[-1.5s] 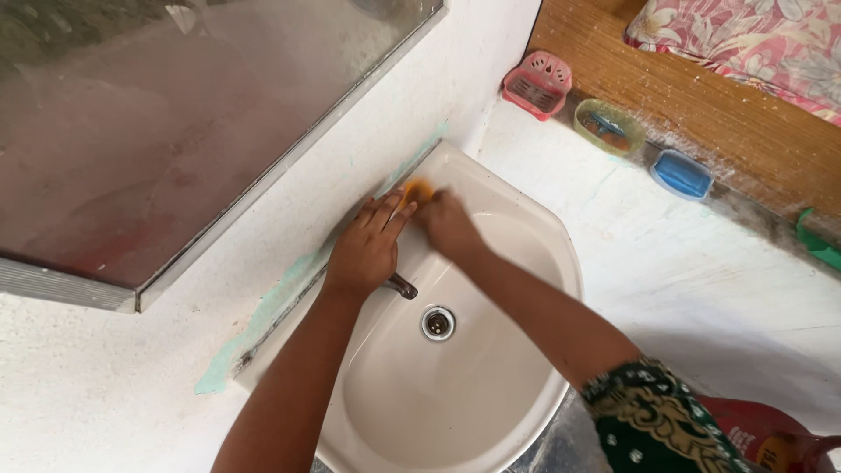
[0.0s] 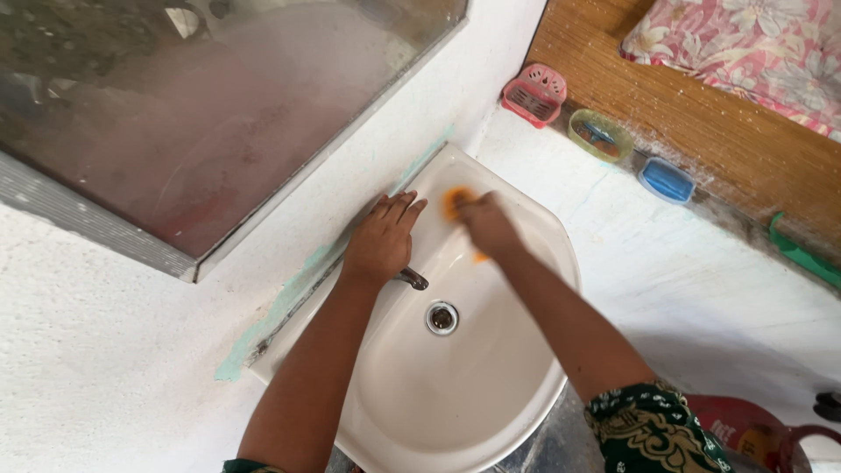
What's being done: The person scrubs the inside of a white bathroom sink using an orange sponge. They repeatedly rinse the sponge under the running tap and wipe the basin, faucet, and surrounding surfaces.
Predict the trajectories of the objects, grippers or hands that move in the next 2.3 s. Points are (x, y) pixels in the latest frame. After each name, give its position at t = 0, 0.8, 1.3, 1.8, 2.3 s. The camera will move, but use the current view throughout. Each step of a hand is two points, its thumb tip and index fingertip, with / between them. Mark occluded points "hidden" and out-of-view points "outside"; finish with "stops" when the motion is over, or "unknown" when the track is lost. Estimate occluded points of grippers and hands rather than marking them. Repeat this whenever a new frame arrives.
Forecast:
orange scrubber: (457, 205) (548, 243) (541, 230) (559, 312) (435, 446)
left hand: (402, 227)/(420, 197) (399, 227)/(418, 198) (400, 220)/(420, 194) (412, 240)/(421, 208) (360, 386)/(368, 348)
right hand: (471, 221)/(456, 215) (561, 265)/(543, 243) (556, 252)/(538, 231) (566, 334)/(551, 309) (435, 468)/(429, 444)

